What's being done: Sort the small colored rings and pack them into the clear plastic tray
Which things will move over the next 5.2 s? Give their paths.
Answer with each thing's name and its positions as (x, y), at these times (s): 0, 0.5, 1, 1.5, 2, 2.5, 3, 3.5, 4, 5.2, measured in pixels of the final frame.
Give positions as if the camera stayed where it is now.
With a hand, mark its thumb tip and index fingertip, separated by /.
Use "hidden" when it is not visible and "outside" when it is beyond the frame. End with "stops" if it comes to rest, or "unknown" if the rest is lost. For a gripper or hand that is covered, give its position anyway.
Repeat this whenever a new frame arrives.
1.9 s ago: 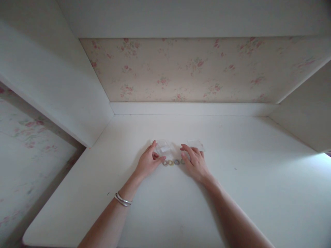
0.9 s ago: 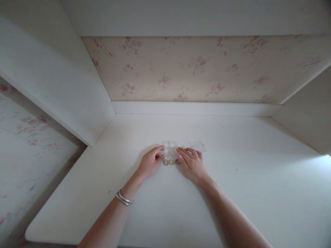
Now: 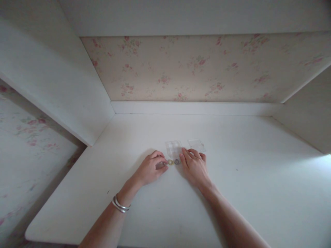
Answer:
left hand: (167, 167)/(168, 165) (167, 165)/(168, 165) (167, 163)/(167, 163) (164, 152)/(165, 152) (172, 144)/(172, 144) (171, 144)/(171, 143) (165, 154)/(167, 155) (165, 165)/(167, 165) (165, 166)/(167, 166) (165, 161)/(165, 162)
right hand: (182, 155)/(181, 149) (183, 156)/(182, 149) (184, 154)/(182, 149) (168, 164)/(167, 165) (169, 164)/(167, 166) (174, 160)/(171, 161) (180, 154)/(178, 154) (175, 145)/(173, 146) (187, 146)/(185, 146) (187, 149)/(185, 150)

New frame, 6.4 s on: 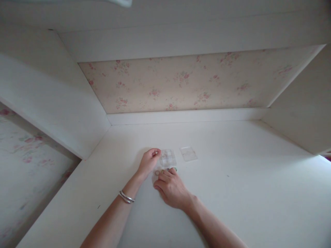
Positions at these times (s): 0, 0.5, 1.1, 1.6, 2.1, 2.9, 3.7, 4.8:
small pinkish-brown ring: (157, 173) (157, 173) (157, 173) (157, 173) (155, 171) (163, 153) stops
left hand: (161, 152)/(162, 153) (156, 158)/(157, 158) (156, 174)/(158, 175) (157, 174)/(158, 174) (154, 170)/(156, 171) (162, 151)/(163, 152) (148, 165)/(151, 165) (158, 174)/(161, 172)
right hand: (157, 186)/(157, 189) (157, 188)/(158, 190) (168, 167)/(166, 168) (168, 155)/(167, 156) (174, 157)/(173, 157) (161, 177)/(160, 178) (157, 176)/(156, 179) (167, 155)/(166, 154)

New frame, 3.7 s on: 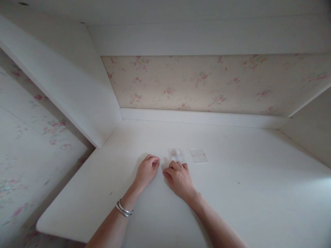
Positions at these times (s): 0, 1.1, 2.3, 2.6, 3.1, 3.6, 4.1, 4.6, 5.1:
left hand: (158, 161)/(161, 162) (168, 172)/(170, 170) (171, 173)/(173, 172) (170, 170)/(172, 170) (171, 162)/(173, 161) (168, 162)/(170, 160) (171, 174)/(173, 171) (171, 171)/(173, 173) (169, 163)/(171, 164)
right hand: (166, 173)/(165, 175) (178, 154)/(176, 153) (185, 162)/(183, 163) (181, 166)/(179, 166) (174, 173)/(171, 172) (175, 172)/(172, 172) (179, 162)/(177, 160) (181, 162)/(178, 161) (174, 174)/(171, 173)

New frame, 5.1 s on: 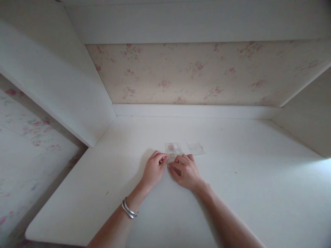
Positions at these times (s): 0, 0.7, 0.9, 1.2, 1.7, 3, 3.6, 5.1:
clear plastic compartment tray: (174, 150) (174, 150) (174, 150) (174, 150) (174, 150) (170, 153) (165, 153) (168, 154)
left hand: (167, 157)/(170, 158) (171, 154)/(173, 153) (166, 151)/(170, 149) (169, 161)/(171, 161) (168, 168)/(170, 170) (160, 162)/(167, 158) (166, 162)/(166, 162) (175, 170)/(176, 172)
right hand: (172, 168)/(170, 167) (172, 165)/(171, 168) (177, 160)/(174, 161) (178, 156)/(175, 155) (183, 154)/(181, 152) (177, 163)/(176, 165) (178, 170)/(174, 170) (182, 156)/(180, 157)

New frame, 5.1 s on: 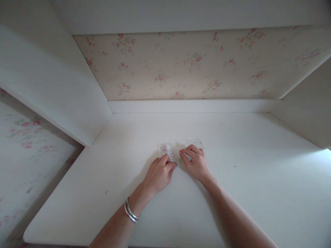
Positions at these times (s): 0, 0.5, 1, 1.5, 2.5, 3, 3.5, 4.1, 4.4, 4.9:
left hand: (174, 167)/(175, 168) (172, 158)/(174, 157) (168, 157)/(169, 156) (173, 164)/(175, 164) (175, 168)/(175, 169) (171, 162)/(173, 162) (171, 159)/(173, 159) (173, 160)/(174, 160) (174, 162)/(175, 158) (169, 157)/(170, 154)
right hand: (182, 153)/(179, 153) (179, 165)/(177, 164) (178, 166)/(175, 168) (179, 155)/(176, 154) (180, 153)/(177, 153) (180, 157)/(177, 158) (179, 161)/(178, 160) (179, 160)/(175, 160) (179, 159)/(176, 158) (179, 156)/(176, 155)

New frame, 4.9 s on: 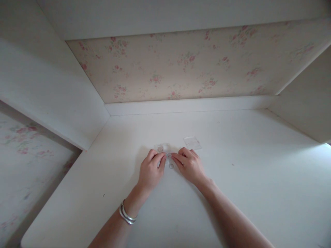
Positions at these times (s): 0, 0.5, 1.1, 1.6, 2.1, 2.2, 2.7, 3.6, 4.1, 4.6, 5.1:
small blue ring: (171, 166) (171, 166) (171, 166) (172, 166) (169, 157) (169, 156) (168, 157) (168, 157) (168, 157) hidden hidden
small green ring: hidden hidden hidden hidden (178, 159) (178, 159) (178, 159) (172, 150) (167, 153) hidden hidden
left hand: (165, 158)/(166, 154) (167, 157)/(169, 154) (169, 164)/(170, 164) (170, 169)/(171, 172) (166, 162)/(168, 162) (166, 158)/(168, 159) (159, 152)/(161, 150) (159, 158)/(162, 150) (160, 159)/(164, 153) (180, 166)/(180, 161) (179, 166)/(180, 167)
right hand: (175, 157)/(172, 156) (177, 159)/(175, 161) (177, 164)/(177, 168) (175, 155)/(173, 154) (182, 152)/(180, 154) (182, 155)/(180, 157) (181, 161)/(179, 163) (174, 151)/(171, 150) (183, 144)/(181, 145) (183, 142)/(181, 143) (183, 145)/(180, 146)

